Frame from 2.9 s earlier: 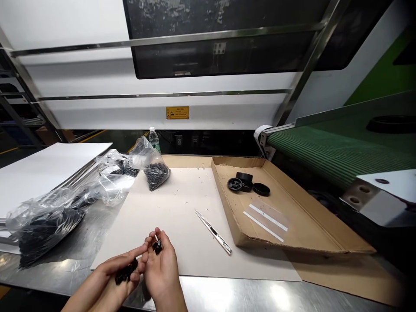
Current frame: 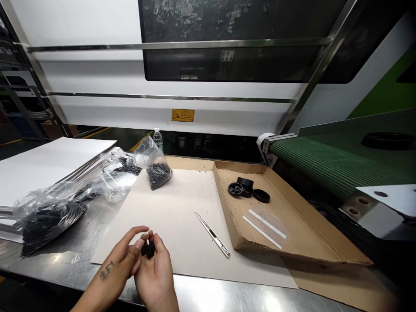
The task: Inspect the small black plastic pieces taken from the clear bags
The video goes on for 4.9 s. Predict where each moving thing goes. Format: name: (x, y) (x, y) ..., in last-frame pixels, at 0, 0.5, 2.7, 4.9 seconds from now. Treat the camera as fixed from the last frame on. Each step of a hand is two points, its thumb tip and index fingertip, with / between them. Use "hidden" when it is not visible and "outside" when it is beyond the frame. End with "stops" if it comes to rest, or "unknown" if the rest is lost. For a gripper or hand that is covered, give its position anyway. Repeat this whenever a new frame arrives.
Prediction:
large clear bag of black plastic pieces: (51, 221) (51, 221) (34, 205) (61, 221)
handful of small black plastic pieces: (149, 250) (151, 237) hidden hidden
left hand: (144, 238)/(148, 232) (107, 200)/(100, 207) (31, 153)/(34, 159) (19, 227)/(32, 229)
right hand: (156, 233)/(153, 233) (152, 218)/(149, 226) (49, 139)/(41, 132) (35, 221)/(42, 214)

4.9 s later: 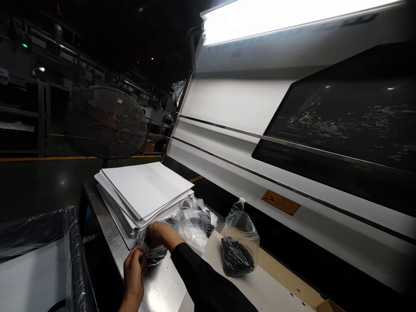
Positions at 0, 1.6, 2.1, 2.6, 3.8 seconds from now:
large clear bag of black plastic pieces: (151, 250) (146, 241) stops

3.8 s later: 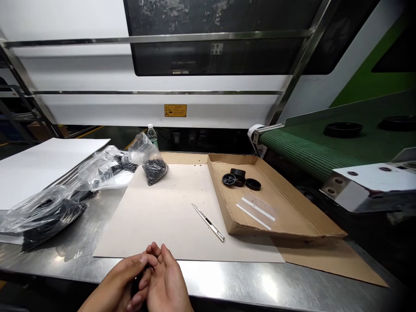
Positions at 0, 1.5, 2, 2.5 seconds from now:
handful of small black plastic pieces: (136, 284) (155, 263) (160, 266) (157, 266)
left hand: (149, 254)/(155, 265) (144, 270)/(149, 284) (156, 260)/(163, 252) unknown

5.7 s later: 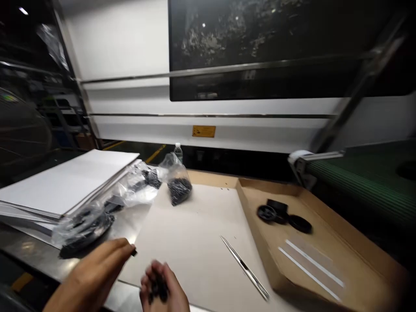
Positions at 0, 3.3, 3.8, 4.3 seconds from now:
large clear bag of black plastic pieces: (84, 231) (100, 222) (87, 227) (85, 235)
left hand: (121, 259)/(131, 243) (106, 219)/(101, 223) (87, 202)/(83, 206) (95, 248)/(98, 250)

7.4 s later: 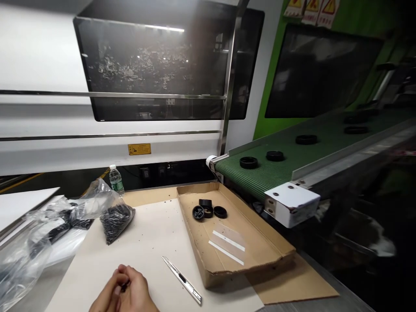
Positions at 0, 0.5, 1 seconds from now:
right hand: (129, 265)/(124, 271) (125, 263)/(123, 264) (126, 262)/(121, 263)

